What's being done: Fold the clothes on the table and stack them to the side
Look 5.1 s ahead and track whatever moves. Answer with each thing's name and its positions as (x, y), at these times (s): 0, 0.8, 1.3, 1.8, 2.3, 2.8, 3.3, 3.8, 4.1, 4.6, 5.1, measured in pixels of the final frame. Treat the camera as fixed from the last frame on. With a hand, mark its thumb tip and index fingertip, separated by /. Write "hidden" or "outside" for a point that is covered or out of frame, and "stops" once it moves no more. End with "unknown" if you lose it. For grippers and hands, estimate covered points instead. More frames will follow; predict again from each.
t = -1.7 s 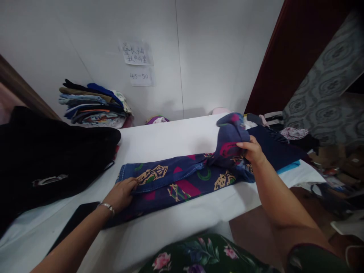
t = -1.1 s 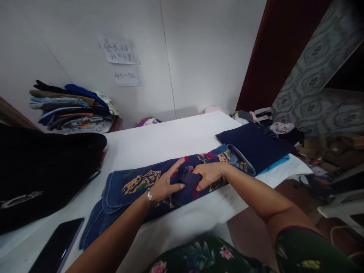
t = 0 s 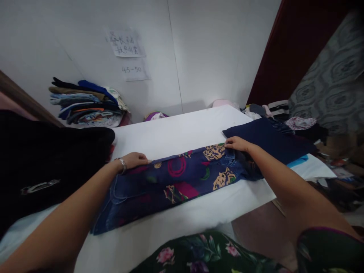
left hand: (152, 163)/(147, 166) (141, 160)/(134, 162) (142, 168)/(136, 163) (141, 172)/(141, 166) (155, 177)/(155, 166) (155, 177)/(155, 166) (156, 176)/(155, 166) (156, 179)/(156, 167) (157, 180)/(156, 167) (149, 165)/(150, 161) (153, 164)/(150, 165)
right hand: (224, 147)/(226, 148) (221, 149)/(224, 148) (224, 148)/(225, 150) (223, 148)/(227, 148) (239, 137)/(240, 135) (250, 151)/(250, 151) (249, 153)/(250, 147) (206, 165)/(209, 153) (207, 167)/(210, 156) (212, 154)/(211, 155) (222, 153)/(221, 149)

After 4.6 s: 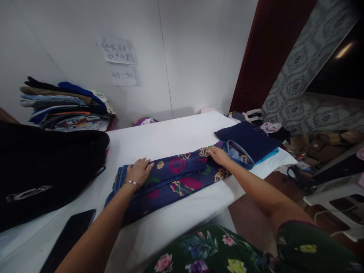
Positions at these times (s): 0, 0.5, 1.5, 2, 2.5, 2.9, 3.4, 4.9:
patterned blue denim jacket: (183, 175) (182, 175) (172, 161) (172, 162) (171, 164) (172, 162) (171, 164) (175, 168)
left hand: (151, 164)/(151, 161) (154, 164)/(150, 166) (148, 166)/(148, 166) (143, 198)/(141, 190) (137, 198)/(138, 193) (132, 195)/(135, 194) (135, 199)/(133, 195) (169, 146)/(168, 152)
right hand: (208, 151)/(207, 153) (215, 151)/(214, 148) (214, 144)/(210, 143) (215, 149)/(214, 145) (219, 154)/(215, 149) (219, 151)/(214, 150) (221, 155)/(215, 152) (201, 139)/(199, 139)

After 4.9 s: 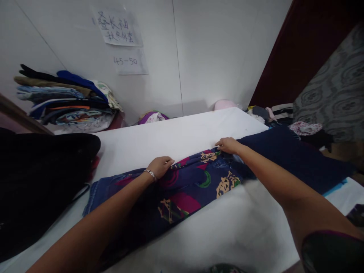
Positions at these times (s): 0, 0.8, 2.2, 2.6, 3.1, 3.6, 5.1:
left hand: (174, 160)/(173, 166) (178, 160)/(175, 163) (177, 157)/(175, 159) (170, 162)/(164, 166) (163, 168)/(156, 172) (153, 173)/(150, 171) (157, 191)/(154, 175)
right hand: (218, 148)/(215, 147) (215, 143)/(216, 145) (214, 139)/(215, 141) (218, 143)/(218, 146) (217, 146)/(218, 141) (208, 157)/(206, 147) (206, 169)/(201, 162)

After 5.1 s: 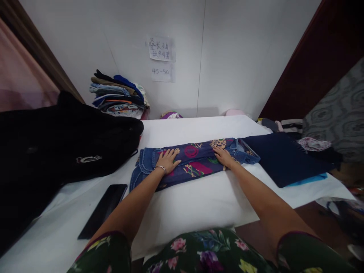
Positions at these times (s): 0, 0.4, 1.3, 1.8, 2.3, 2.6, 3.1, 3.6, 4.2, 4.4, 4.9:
left hand: (180, 160)/(177, 151) (206, 162)/(208, 157) (196, 160)/(195, 152) (193, 161)/(190, 153) (193, 161)/(190, 153) unknown
right hand: (215, 154)/(211, 149) (216, 154)/(212, 150) (214, 154)/(211, 148) (242, 150)/(241, 143) (252, 155)/(256, 156) (257, 153)/(257, 151) (250, 155)/(249, 149) (231, 161)/(232, 154) (223, 152)/(227, 146) (223, 153)/(228, 147) (203, 156)/(204, 147)

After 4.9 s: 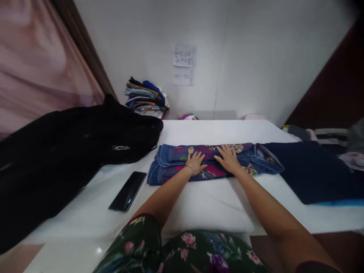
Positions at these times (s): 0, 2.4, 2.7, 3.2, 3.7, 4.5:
right hand: (217, 157)/(218, 149) (211, 170)/(208, 160) (215, 163)/(212, 156) (237, 156)/(234, 154) (233, 157)/(229, 153) (240, 147)/(239, 146)

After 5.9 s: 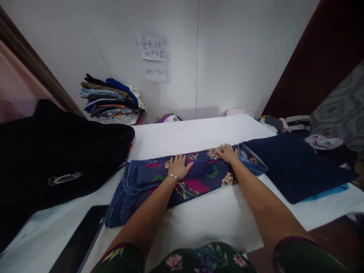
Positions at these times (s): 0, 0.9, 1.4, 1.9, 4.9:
patterned blue denim jacket: (189, 175) (196, 175) (195, 175) (196, 174) (219, 164)
left hand: (192, 163)/(187, 156) (146, 167)/(136, 163) (140, 171)/(135, 177) unknown
right hand: (216, 151)/(221, 146) (199, 166)/(199, 158) (198, 165)/(198, 156) (188, 179)/(186, 168) unknown

